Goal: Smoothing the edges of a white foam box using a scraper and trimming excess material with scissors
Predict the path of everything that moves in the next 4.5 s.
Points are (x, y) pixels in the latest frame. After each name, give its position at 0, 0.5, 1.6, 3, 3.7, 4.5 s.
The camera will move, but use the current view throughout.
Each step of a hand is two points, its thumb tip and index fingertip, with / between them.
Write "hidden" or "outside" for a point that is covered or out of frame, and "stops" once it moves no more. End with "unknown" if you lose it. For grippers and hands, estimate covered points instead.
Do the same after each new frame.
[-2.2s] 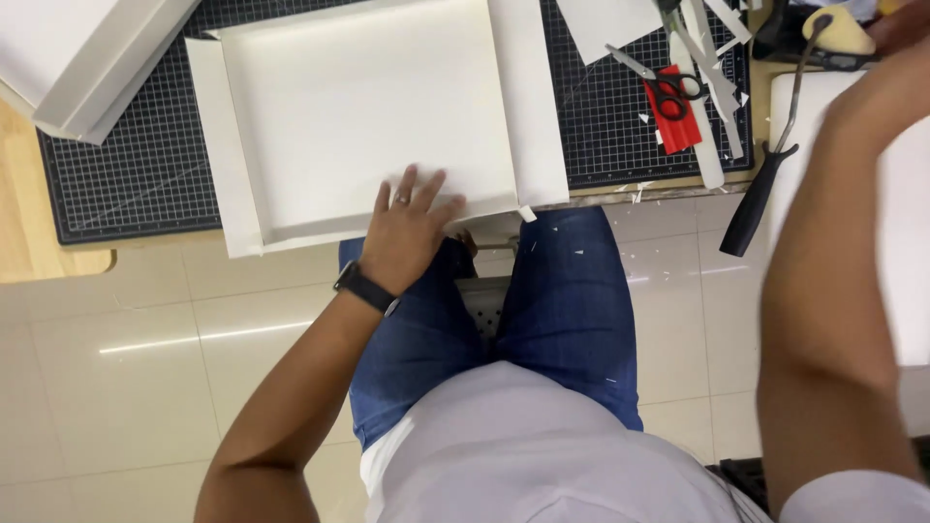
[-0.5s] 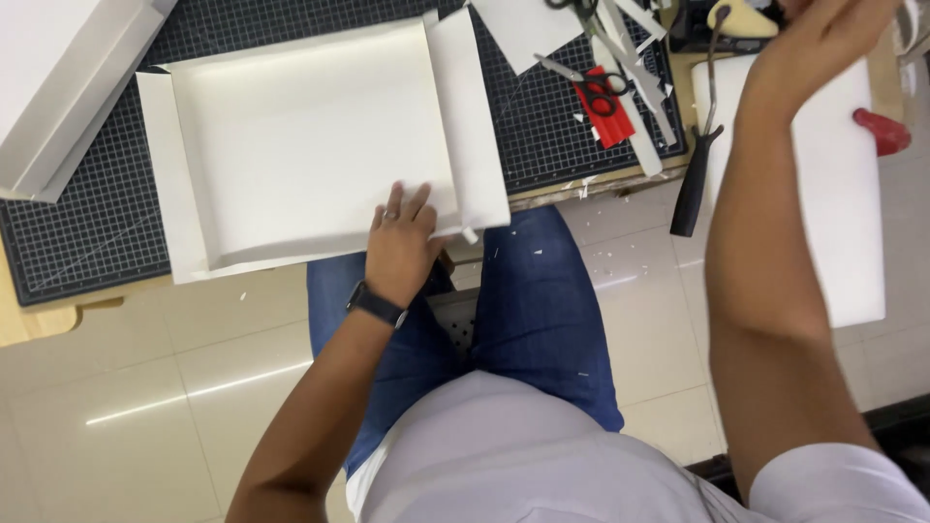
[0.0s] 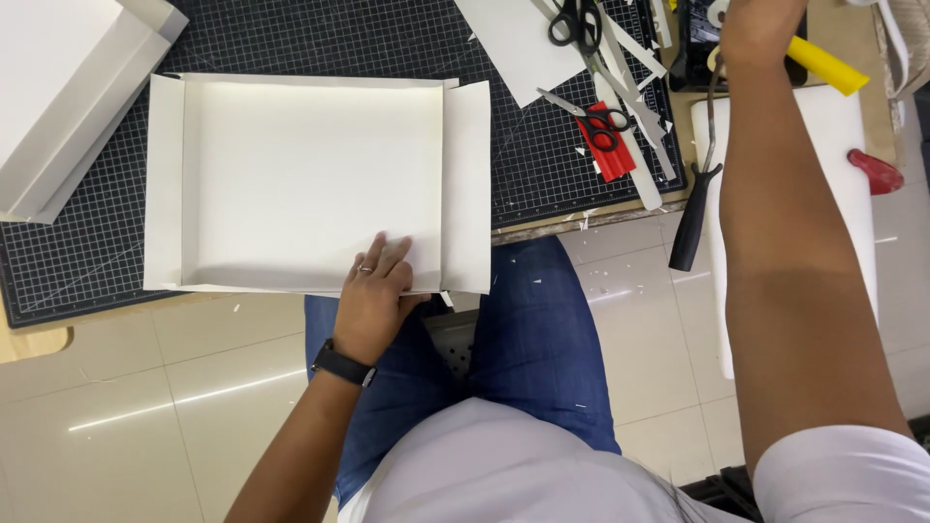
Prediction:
white foam box with open flaps: (315, 185) (314, 197) (315, 198) (299, 220) (260, 203) (271, 226)
thin dark glue brush: hidden hidden (535, 132) hidden hidden (504, 158)
left hand: (428, 297)/(405, 288) (411, 325)/(394, 291) (454, 207)/(427, 166) (343, 346)/(348, 340) (355, 263)/(335, 231) (409, 239)/(401, 227)

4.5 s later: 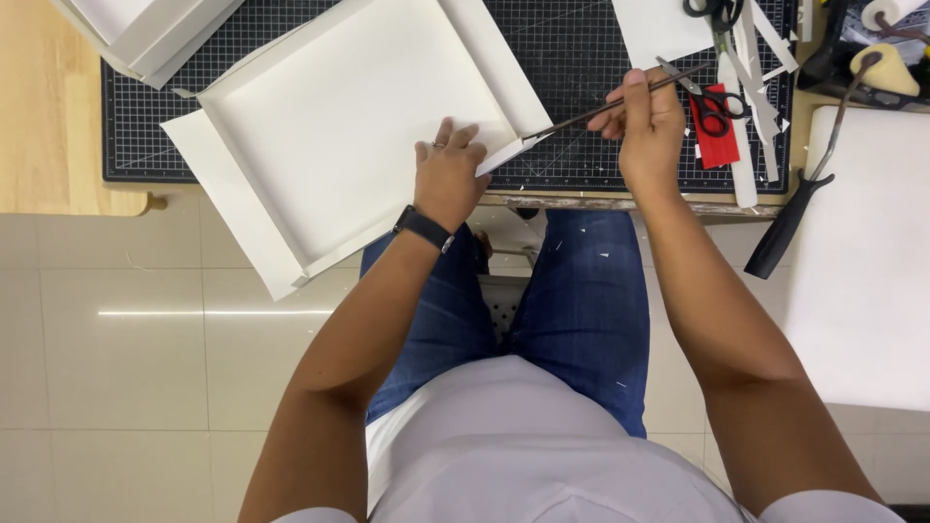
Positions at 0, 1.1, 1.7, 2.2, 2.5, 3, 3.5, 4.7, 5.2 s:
white foam box with open flaps: (356, 131) (355, 129) (358, 124) (379, 154) (370, 154) (381, 162) stops
thin dark glue brush: (618, 102) (620, 103) (888, 42) (773, 34) (717, 30) (633, 23) (566, 16) (575, 14) outside
left hand: (483, 177)/(478, 163) (483, 178)/(477, 163) (480, 192)/(475, 178) (500, 241)/(469, 239) (499, 176)/(495, 135) (508, 184)/(486, 86) stops
right hand: (632, 76)/(615, 94) (639, 76)/(622, 92) (896, 24)/(861, 32) unknown

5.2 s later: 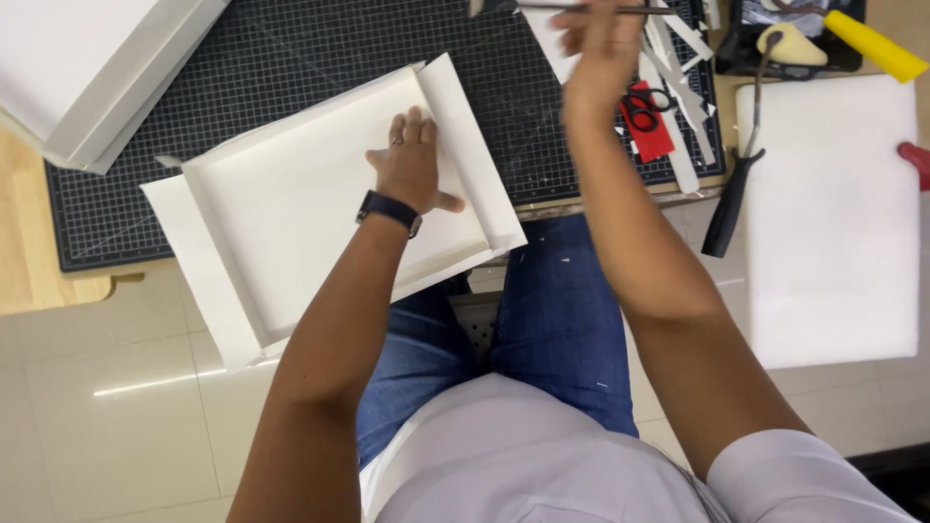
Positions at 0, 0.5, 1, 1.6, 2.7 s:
white foam box with open flaps: (334, 206) (334, 197) (311, 174) (309, 176) (315, 184)
small black-handled scissors: (639, 102) (639, 102) (631, 97) (694, 89) (695, 110)
red plastic scraper: (648, 123) (648, 123) (648, 123) (632, 125) (482, 221)
left hand: (462, 211)/(426, 120) (474, 214)/(463, 210) (467, 223)/(465, 210) (470, 203)/(458, 192) (460, 173)/(462, 189)
right hand: outside/(596, 4) (791, 53)/(757, 21) (625, 116)/(647, 86) (624, 118)/(652, 112) (479, 209)/(500, 209)

